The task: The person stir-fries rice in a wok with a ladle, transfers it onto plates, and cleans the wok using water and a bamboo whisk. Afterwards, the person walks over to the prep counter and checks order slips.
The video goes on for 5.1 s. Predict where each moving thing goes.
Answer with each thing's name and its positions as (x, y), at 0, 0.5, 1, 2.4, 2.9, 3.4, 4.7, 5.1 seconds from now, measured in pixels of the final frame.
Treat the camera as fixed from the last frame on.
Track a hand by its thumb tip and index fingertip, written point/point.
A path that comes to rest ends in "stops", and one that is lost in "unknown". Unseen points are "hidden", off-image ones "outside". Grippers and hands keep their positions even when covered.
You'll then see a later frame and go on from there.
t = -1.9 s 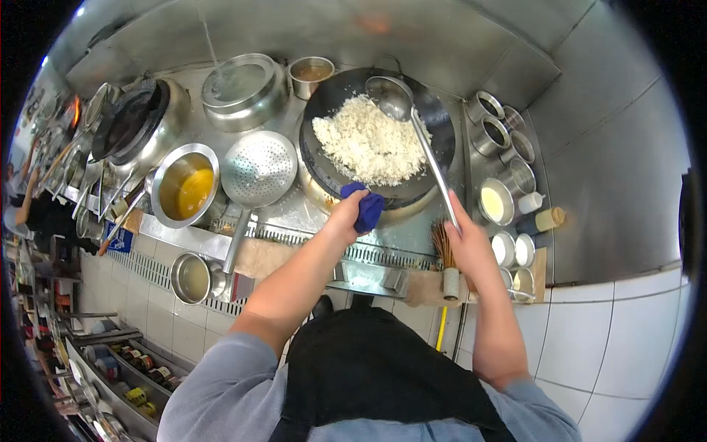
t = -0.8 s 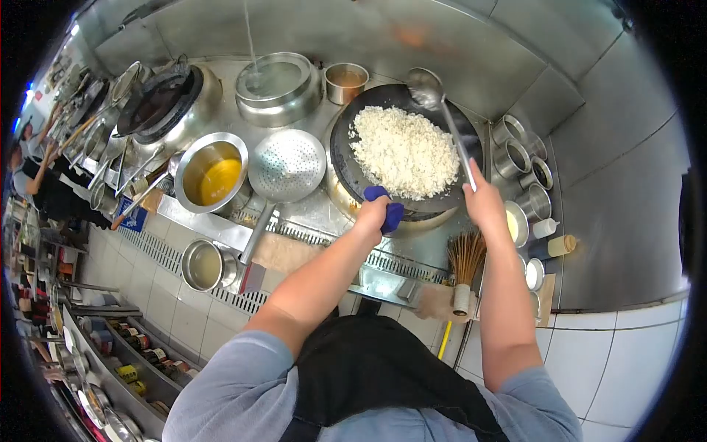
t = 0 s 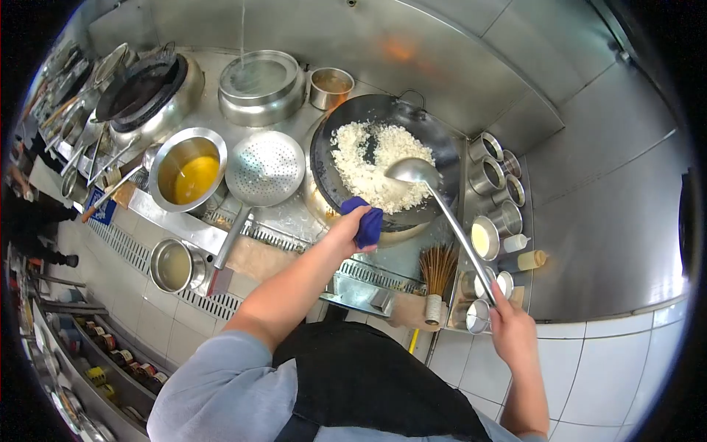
long steel ladle with wooden grip: (444, 210) (411, 200) (413, 225) (413, 176) (427, 195) (409, 219) (435, 150) (408, 191)
blue cloth: (366, 222) (372, 223) (351, 243) (355, 248) (367, 230) (370, 228) (370, 224) (368, 222)
left hand: (368, 206)/(374, 216) (375, 216)/(376, 215) (356, 227)/(359, 238) (350, 227)/(361, 238) (361, 209)/(374, 223) (366, 209)/(374, 215) (371, 213)/(374, 223) (364, 207)/(368, 210)
right hand: (493, 314)/(497, 282) (420, 265)/(431, 235) (423, 313)/(441, 277) (436, 259)/(439, 229) (461, 294)/(462, 264) (433, 296)/(433, 271) (438, 207)/(447, 186) (467, 263)/(456, 231)

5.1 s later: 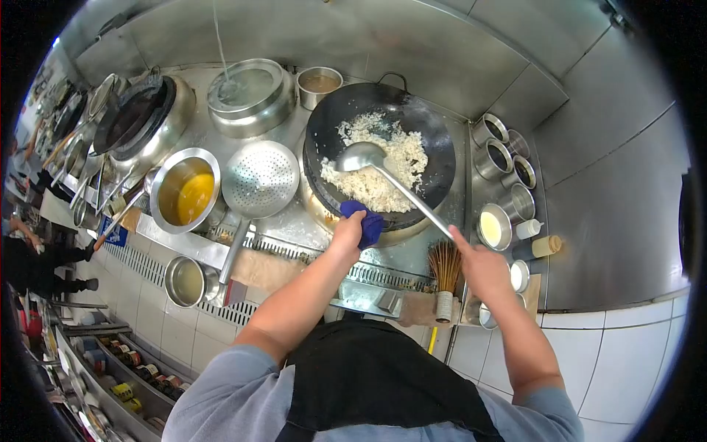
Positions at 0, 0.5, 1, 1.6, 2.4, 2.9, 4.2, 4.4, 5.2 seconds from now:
black wok: (379, 155) (378, 158) (378, 156) (380, 156) (380, 174) (381, 182) (387, 176) (391, 194) (387, 199)
long steel ladle with wooden grip: (401, 189) (431, 216) (403, 182) (390, 187) (415, 217) (421, 234) (453, 255) (408, 284) (388, 285)
blue cloth: (366, 223) (370, 229) (367, 227) (368, 226) (351, 262) (352, 250) (341, 268) (342, 260) (337, 271)
left hand: (360, 208)/(365, 211) (376, 221)/(376, 220) (371, 218)/(371, 219) (368, 211)/(371, 215) (356, 261)/(359, 255) (357, 242)/(357, 245) (344, 264)/(346, 253) (348, 258)/(350, 253) (341, 270)/(343, 272)
right hand: (471, 260)/(456, 228) (471, 287)/(469, 260) (406, 240)/(416, 216) (419, 258)/(421, 224) (449, 295)/(450, 266) (454, 303)/(455, 273) (441, 331)/(453, 296) (418, 336)/(411, 316) (369, 305)/(368, 301)

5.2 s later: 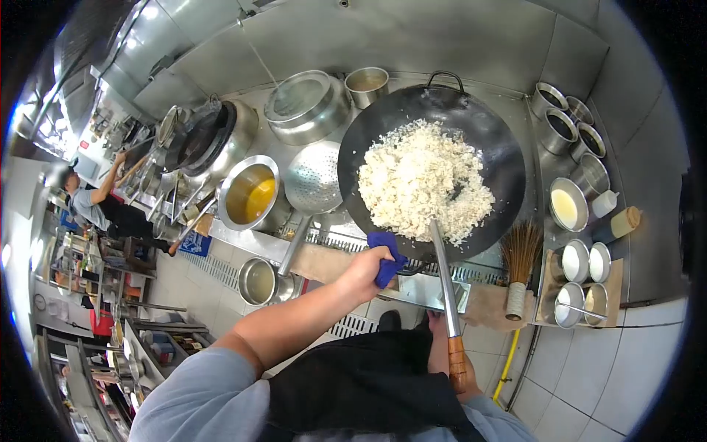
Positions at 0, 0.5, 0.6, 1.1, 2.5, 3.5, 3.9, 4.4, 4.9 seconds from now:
black wok: (431, 173) (427, 169) (424, 167) (408, 171) outside outside outside (186, 438) (181, 426)
long steel ladle with wooden grip: (443, 271) (441, 268) (439, 266) (438, 269) outside outside (173, 420) (184, 426) (194, 415)
blue cloth: (387, 256) (385, 261) (385, 262) (394, 257) outside outside outside outside outside
left hand: (390, 255)/(393, 257) (391, 248)/(396, 253) (394, 247)/(396, 253) (402, 253)/(404, 250) outside outside outside outside outside
right hand: (443, 306)/(442, 301) (440, 323)/(437, 322) (452, 329)/(445, 327) (453, 322)/(448, 312) outside outside (210, 428)/(196, 414) (219, 434)/(203, 419) (230, 423)/(216, 409)

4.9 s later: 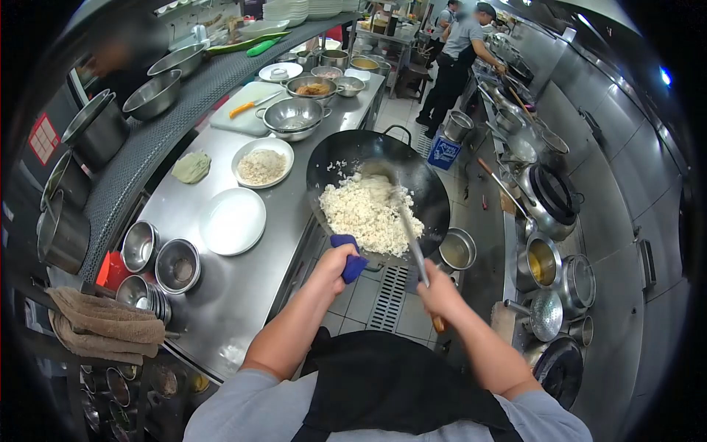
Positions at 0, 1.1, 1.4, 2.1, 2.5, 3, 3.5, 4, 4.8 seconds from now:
black wok: (378, 197) (396, 158) (390, 204) (307, 211) (291, 228) (323, 253) (312, 242) (362, 222) (394, 220)
long steel ladle with wooden grip: (407, 227) (481, 204) (402, 263) (342, 243) (275, 226) (248, 228) (292, 205) (374, 253) (445, 237)
blue cloth: (350, 259) (370, 231) (361, 252) (291, 290) (283, 301) (306, 318) (297, 304) (335, 289) (364, 285)
left hand: (355, 249)/(354, 249) (378, 227)/(378, 225) (369, 249)/(369, 248) (292, 281)/(297, 281) (286, 293)/(291, 293) (310, 310)/(314, 311) (301, 298)/(304, 298) (340, 283)/(340, 281) (370, 266)/(373, 268)
right hand: (426, 286)/(425, 261) (473, 277)/(476, 253) (424, 305)/(411, 294) (393, 285)/(374, 276) (337, 269)/(313, 260) (299, 280)/(292, 249) (363, 291)/(352, 250) (412, 321)/(405, 290) (460, 337)/(467, 306)

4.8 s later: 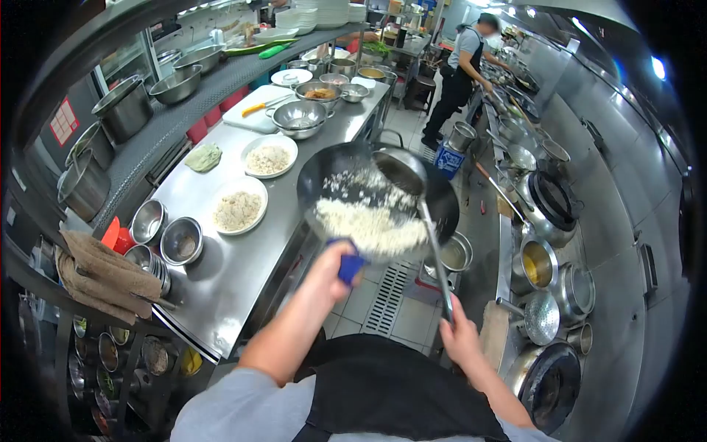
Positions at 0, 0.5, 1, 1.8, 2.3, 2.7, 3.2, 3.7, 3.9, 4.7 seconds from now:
black wok: (378, 201) (388, 193) (381, 219) (324, 217) (326, 218) (321, 209) (341, 203) (386, 206) (392, 213) (385, 252)
long steel ladle with wooden grip: (428, 221) (456, 219) (388, 267) (306, 161) (285, 152) (289, 146) (378, 146) (456, 250) (463, 258) (410, 261)
blue cloth: (348, 261) (361, 249) (351, 269) (299, 280) (296, 274) (294, 266) (317, 259) (361, 253) (365, 294) (364, 302)
left hand: (354, 242)/(357, 246) (366, 243)/(365, 245) (356, 267)/(356, 265) (304, 274)/(307, 275) (302, 267)/(306, 270) (299, 259)/(304, 261) (321, 250)/(324, 253) (368, 245)/(370, 248) (373, 286)/(375, 279) (371, 300)/(370, 298)
right hand: (442, 321)/(450, 290) (466, 296)/(470, 268) (415, 314)/(407, 303) (336, 186)/(325, 183) (304, 187)/(305, 172) (309, 185)/(310, 162) (406, 237)/(406, 211) (459, 310)/(459, 292) (461, 308)/(458, 297) (422, 297)/(424, 295)

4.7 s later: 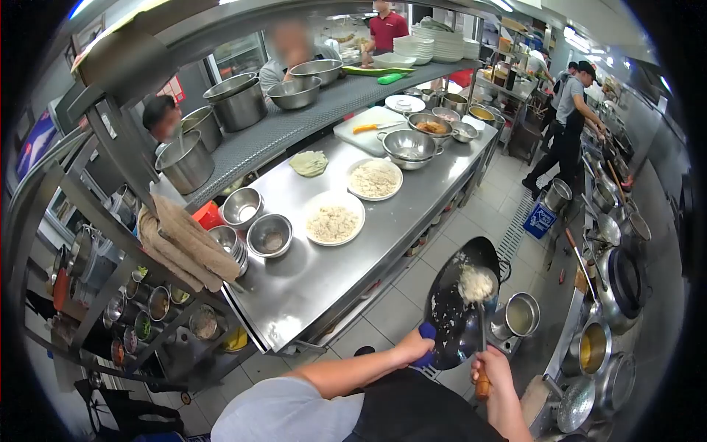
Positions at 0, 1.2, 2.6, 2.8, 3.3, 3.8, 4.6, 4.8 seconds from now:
black wok: (461, 302) (404, 287) (451, 248) (451, 248) (423, 243) (406, 250) (389, 244) (399, 241)
long steel ladle with wooden grip: (481, 317) (345, 224) (483, 329) (462, 306) (479, 297) (413, 231) (453, 238) (474, 270)
blue cloth: (425, 344) (372, 338) (408, 312) (409, 308) (387, 298) (373, 298) (353, 301) (360, 294)
left hand: (432, 344)/(432, 342) (378, 333)/(382, 335) (414, 313)/(414, 305) (414, 307)/(416, 300) (393, 296)/(393, 293) (377, 295)/(379, 294) (358, 297)/(361, 295) (365, 292)/(369, 289)
right hand: (479, 354)/(482, 353) (386, 268)/(379, 243) (500, 375)/(492, 366) (488, 360)/(474, 347) (495, 341)/(486, 332) (449, 294)/(436, 272) (469, 308)/(473, 283) (473, 342)/(482, 318)

